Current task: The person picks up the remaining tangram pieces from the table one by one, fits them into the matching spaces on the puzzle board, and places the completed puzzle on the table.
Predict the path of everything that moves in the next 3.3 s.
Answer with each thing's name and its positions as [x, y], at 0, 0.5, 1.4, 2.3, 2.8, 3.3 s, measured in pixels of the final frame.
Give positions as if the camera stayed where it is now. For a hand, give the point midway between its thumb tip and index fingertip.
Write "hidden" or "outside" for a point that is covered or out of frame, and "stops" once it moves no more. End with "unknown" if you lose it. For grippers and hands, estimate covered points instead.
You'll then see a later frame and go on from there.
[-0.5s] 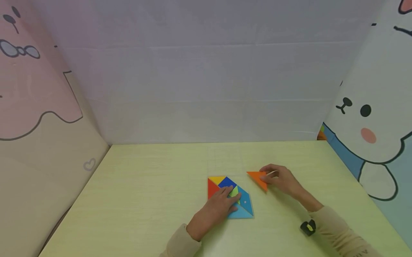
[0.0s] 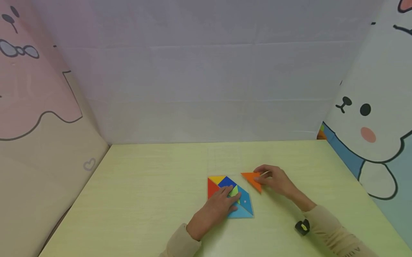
orange triangle tangram piece: [254, 179] [249, 181] [243, 181] [241, 181] [241, 181] hidden
right hand: [253, 176] [249, 177] [242, 177] stops

